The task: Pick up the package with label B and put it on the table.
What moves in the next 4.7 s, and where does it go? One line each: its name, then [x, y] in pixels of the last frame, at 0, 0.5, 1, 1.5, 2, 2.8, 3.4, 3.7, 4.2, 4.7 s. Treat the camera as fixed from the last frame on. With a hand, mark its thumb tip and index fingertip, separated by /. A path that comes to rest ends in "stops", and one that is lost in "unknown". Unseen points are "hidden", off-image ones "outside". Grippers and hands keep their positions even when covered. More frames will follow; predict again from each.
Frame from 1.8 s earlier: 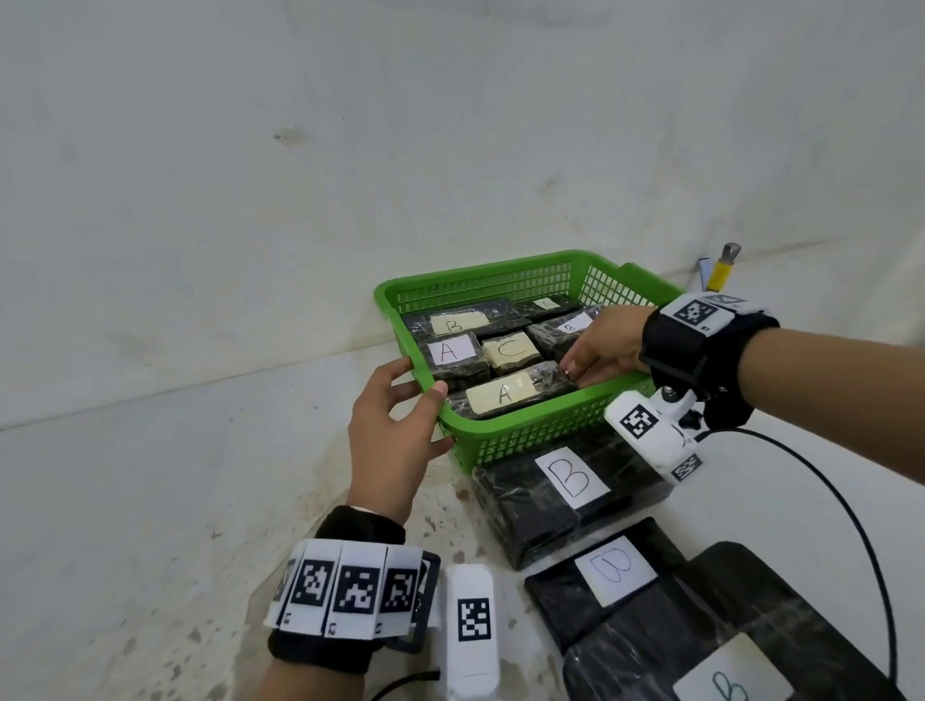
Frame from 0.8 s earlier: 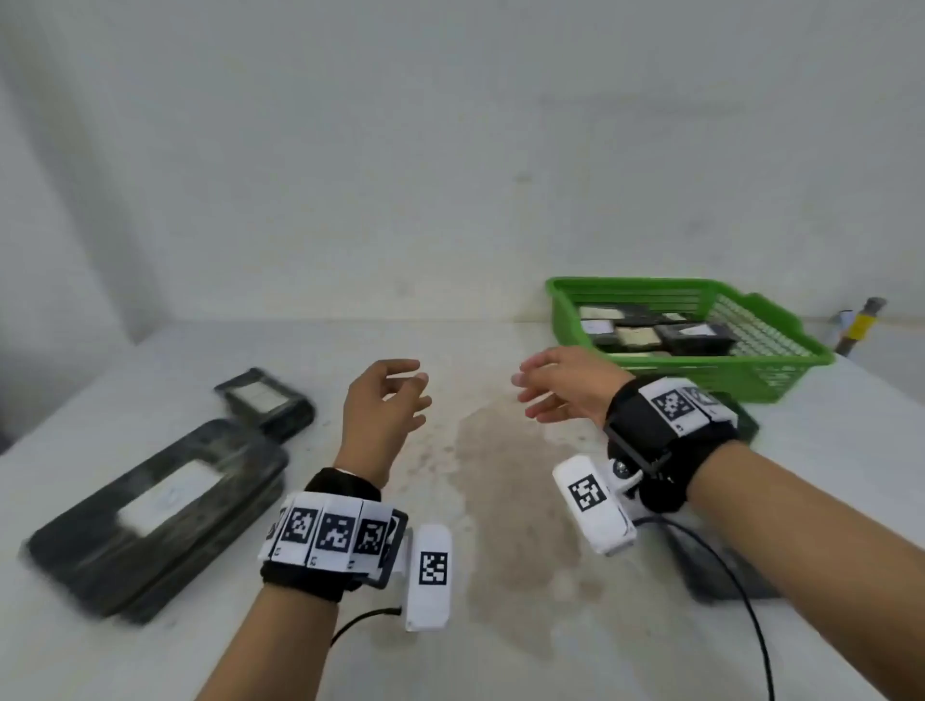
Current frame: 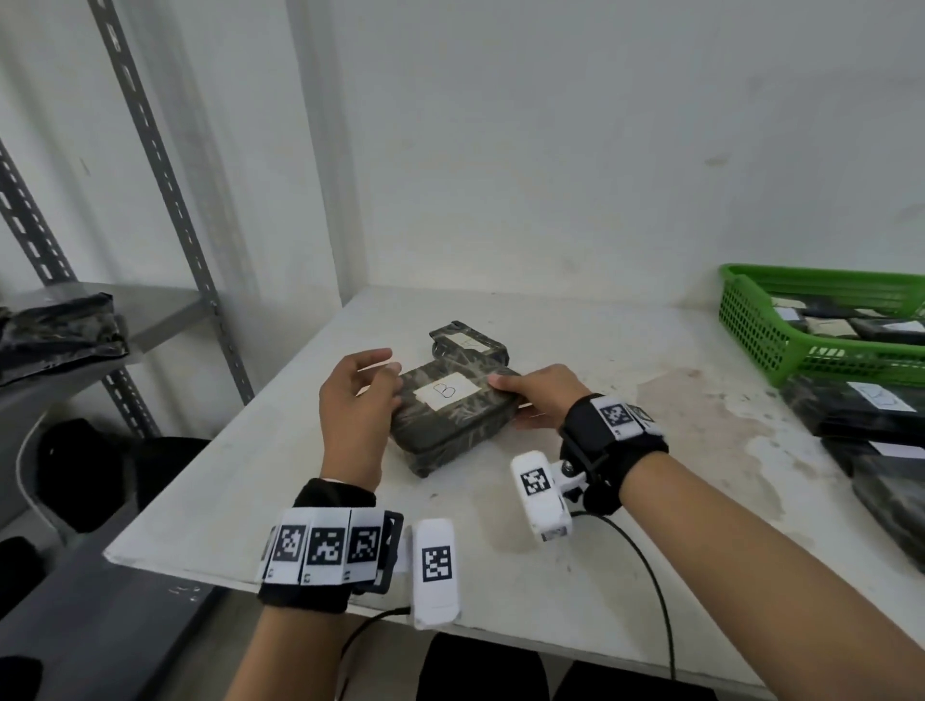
large black plastic-wrapped package labeled B: [452, 405] [575, 325] [569, 323] [568, 251] [580, 219] [590, 215] [587, 217] [588, 194] [584, 190] [572, 191]
left hand: [390, 364]/[393, 351] [505, 314]/[494, 328] [517, 338]/[506, 322] [515, 235]/[523, 247] [536, 190]/[541, 213] [573, 176]/[543, 214] [565, 195]/[544, 208] [538, 197]/[540, 193] [543, 219]/[536, 199] [506, 191]/[524, 189]
right hand: [485, 382]/[505, 397] [625, 333]/[624, 355] [632, 338]/[629, 342] [635, 243]/[615, 256] [652, 184]/[612, 205] [640, 178]/[631, 191] [612, 198]/[647, 193] [622, 189]/[655, 183] [607, 217]/[630, 175] [635, 203]/[637, 162]

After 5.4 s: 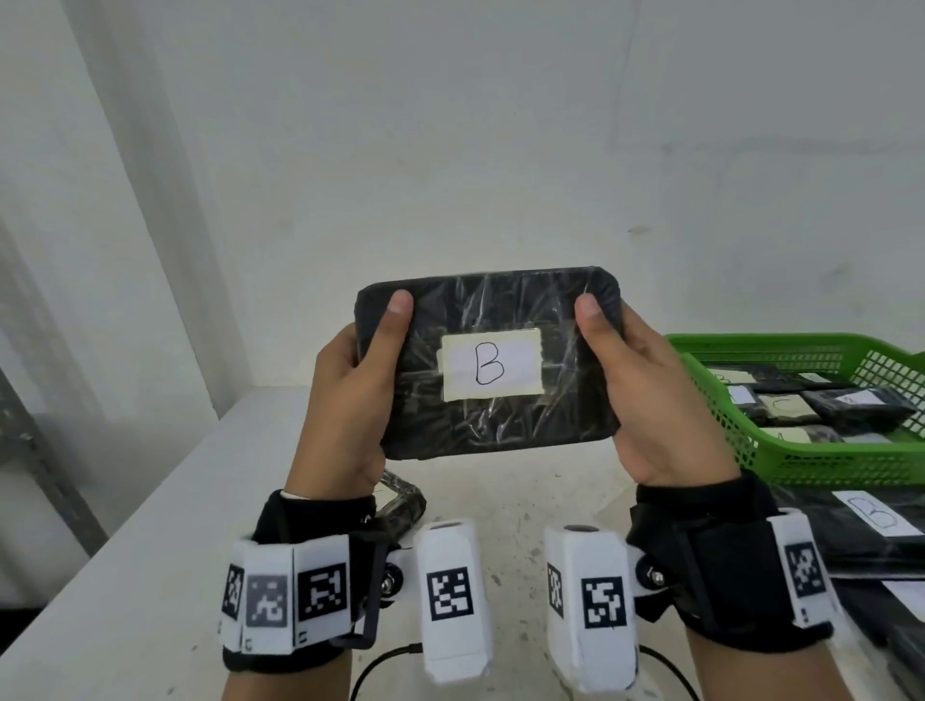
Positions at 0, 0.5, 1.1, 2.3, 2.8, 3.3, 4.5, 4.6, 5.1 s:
large black plastic-wrapped package labeled B: [490, 361] [515, 347] [500, 328] [502, 365] [506, 352] [506, 334] [502, 354] [498, 352] [487, 354]
left hand: [405, 291]/[435, 322] [464, 379]/[432, 318] [449, 370]/[438, 326] [423, 309]/[433, 310] [428, 299]/[426, 289] [426, 324]/[456, 319] [468, 356]/[448, 337] [456, 345]/[446, 326] [443, 348]/[437, 323]
right hand: [579, 298]/[549, 288] [606, 285]/[584, 279] [548, 379]/[576, 269] [555, 330]/[562, 289] [574, 306]/[576, 273] [582, 304]/[572, 314] [564, 318]/[555, 320] [548, 334]/[552, 319] [533, 370]/[538, 319]

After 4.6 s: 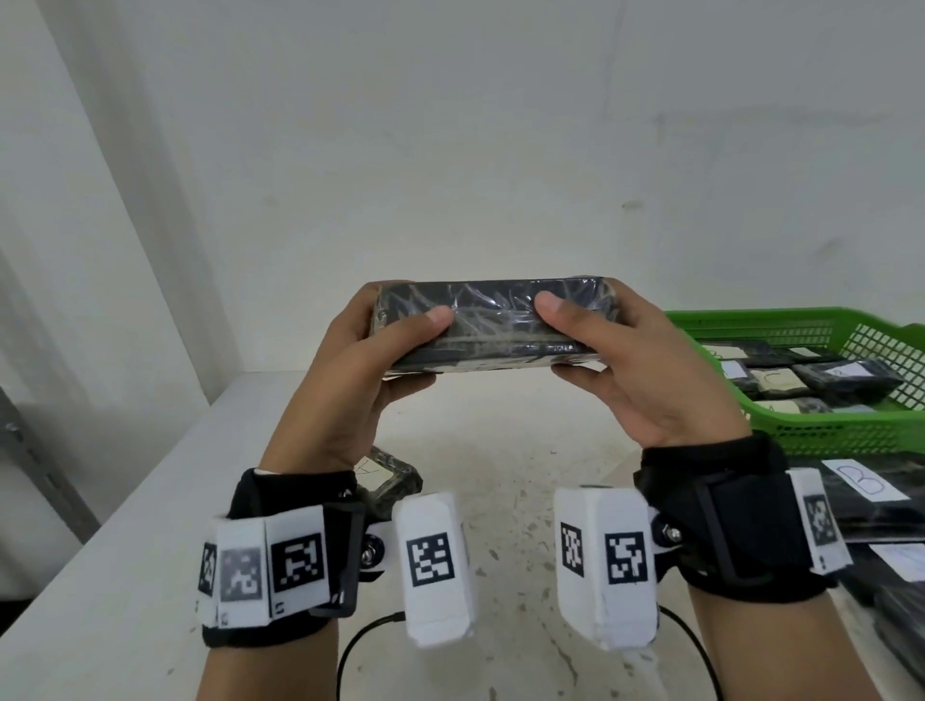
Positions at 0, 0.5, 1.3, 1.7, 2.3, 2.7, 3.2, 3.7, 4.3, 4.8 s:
large black plastic-wrapped package labeled B: [493, 324] [481, 327] [496, 335] [485, 331] [493, 330] [484, 319] [473, 335] [482, 342] [495, 353] [499, 345]
left hand: [450, 315]/[439, 300] [436, 319]/[429, 297] [458, 326]/[442, 306] [433, 304]/[432, 304] [391, 259]/[380, 252] [410, 299]/[393, 297] [390, 282]/[413, 301] [395, 271]/[423, 297] [465, 287]/[425, 298] [473, 328]/[428, 290]
right hand: [544, 304]/[547, 291] [529, 340]/[533, 292] [545, 288]/[547, 296] [528, 345]/[536, 292] [557, 287]/[557, 250] [549, 295]/[547, 279] [555, 298]/[534, 313] [570, 271]/[528, 316] [549, 277]/[540, 333] [519, 298]/[541, 314]

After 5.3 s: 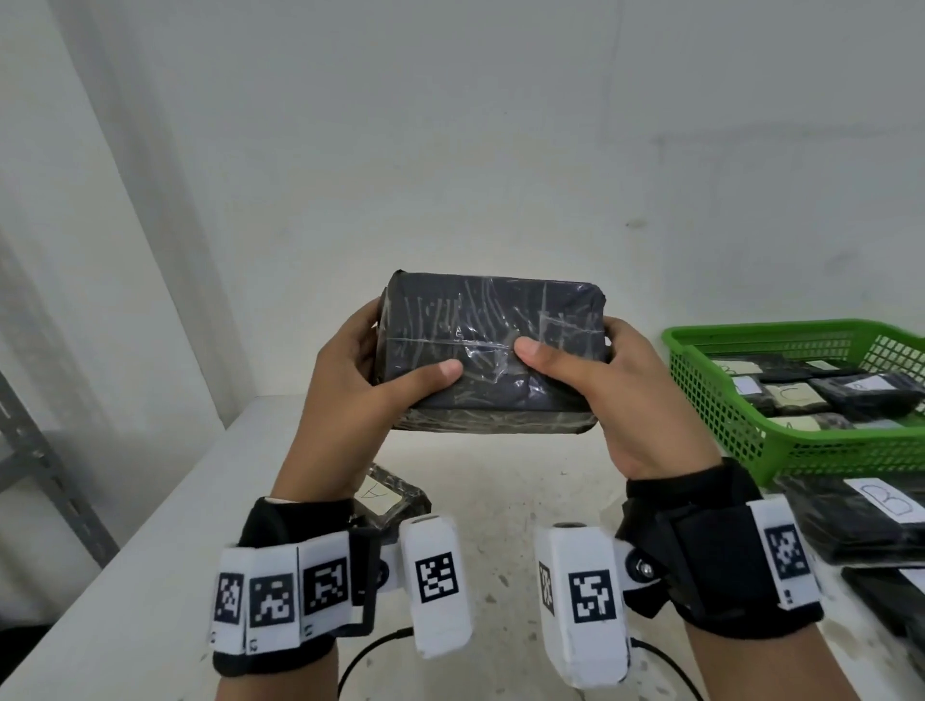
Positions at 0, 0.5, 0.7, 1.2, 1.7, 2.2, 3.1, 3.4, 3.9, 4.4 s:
large black plastic-wrapped package labeled B: [491, 351] [478, 350] [467, 352] [485, 349] [472, 346] [488, 350] [503, 356] [499, 356] [504, 355] [475, 331]
left hand: [461, 371]/[422, 299] [435, 374]/[419, 310] [420, 376]/[403, 313] [408, 346]/[400, 305] [395, 314]/[379, 297] [409, 311]/[402, 310] [468, 324]/[418, 305] [466, 324]/[416, 303] [471, 335]/[418, 306] [396, 313]/[404, 328]
right hand: [517, 344]/[551, 312] [515, 386]/[534, 316] [535, 361]/[526, 319] [563, 317]/[550, 295] [535, 327]/[536, 286] [566, 275]/[547, 306] [546, 314]/[558, 306] [525, 333]/[556, 304] [546, 322]/[564, 301] [565, 294]/[538, 321]

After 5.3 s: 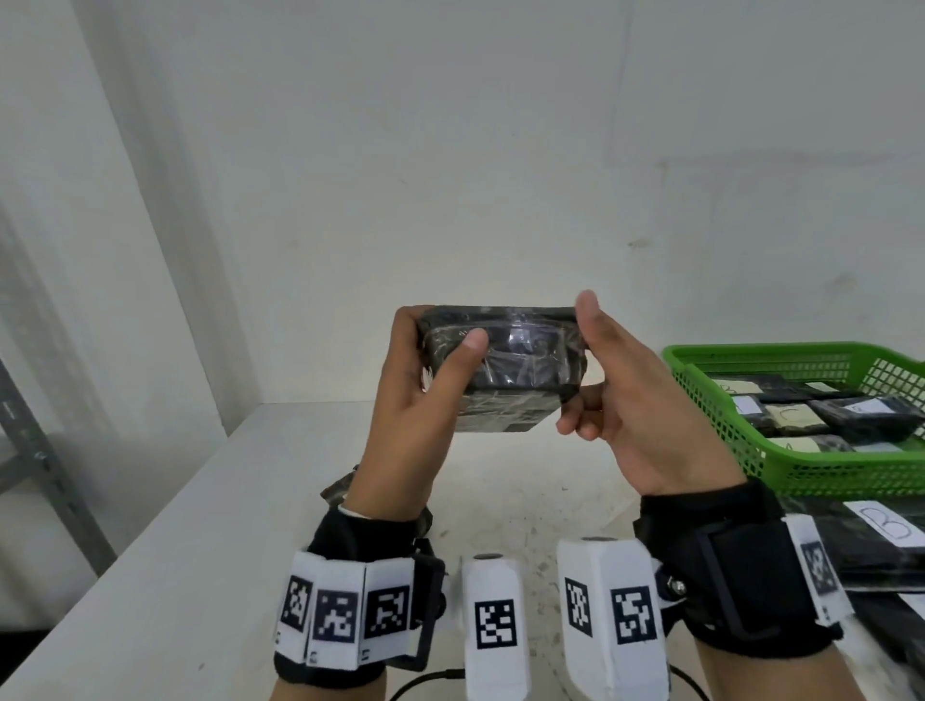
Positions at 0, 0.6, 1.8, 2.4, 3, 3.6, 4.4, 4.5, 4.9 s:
large black plastic-wrapped package labeled B: [503, 364] [503, 366] [488, 366] [477, 361] [491, 386] [494, 337] [515, 357] [523, 359] [515, 366]
left hand: [479, 332]/[470, 324] [471, 331]/[465, 325] [481, 364]/[456, 341] [454, 388]/[407, 315] [412, 313]/[467, 310] [442, 345]/[445, 297] [476, 337]/[474, 326] [497, 346]/[481, 326] [486, 354]/[475, 329]
right hand: [576, 303]/[530, 324] [546, 311]/[542, 339] [576, 301]/[517, 332] [521, 376]/[535, 308] [522, 386]/[551, 333] [539, 316]/[521, 273] [549, 323]/[535, 331] [553, 327]/[547, 337] [530, 355]/[536, 337]

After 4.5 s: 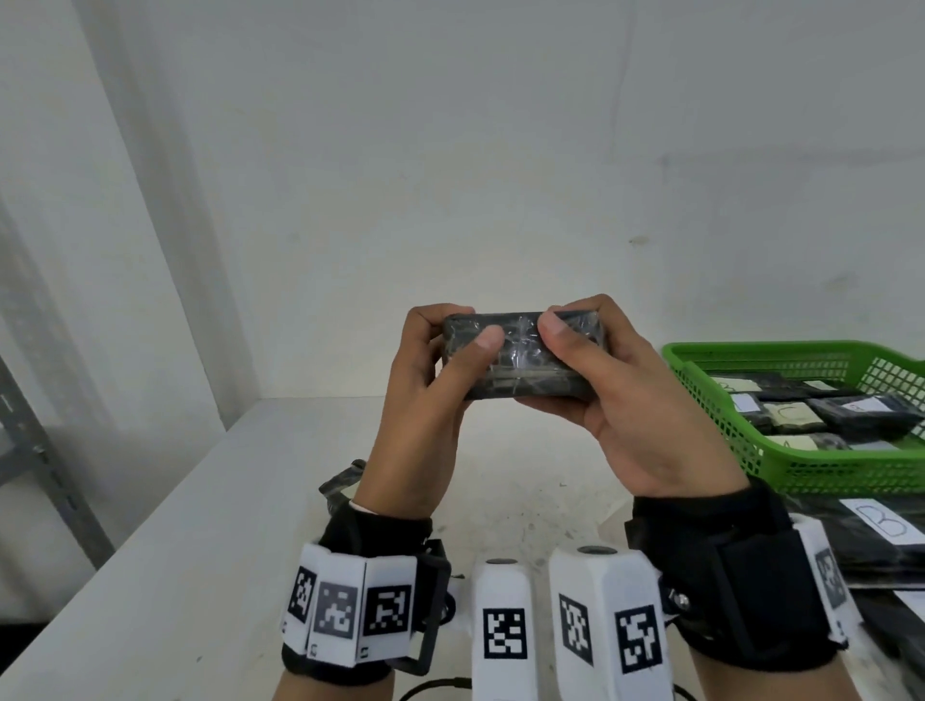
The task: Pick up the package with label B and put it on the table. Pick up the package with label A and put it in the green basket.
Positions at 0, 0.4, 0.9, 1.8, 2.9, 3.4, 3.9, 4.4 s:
large black plastic-wrapped package labeled B: [522, 354] [515, 361] [540, 356] [807, 485] outside outside outside outside
left hand: [496, 341]/[480, 321] [485, 349]/[474, 324] [550, 377]/[504, 315] [730, 446]/[723, 453] [840, 574]/[860, 585] [833, 578]/[858, 590] [800, 559]/[811, 566] [397, 523]/[405, 529]
right hand: [552, 322]/[546, 332] [529, 350]/[535, 332] [586, 299]/[549, 312] outside outside outside outside [592, 536]/[599, 532]

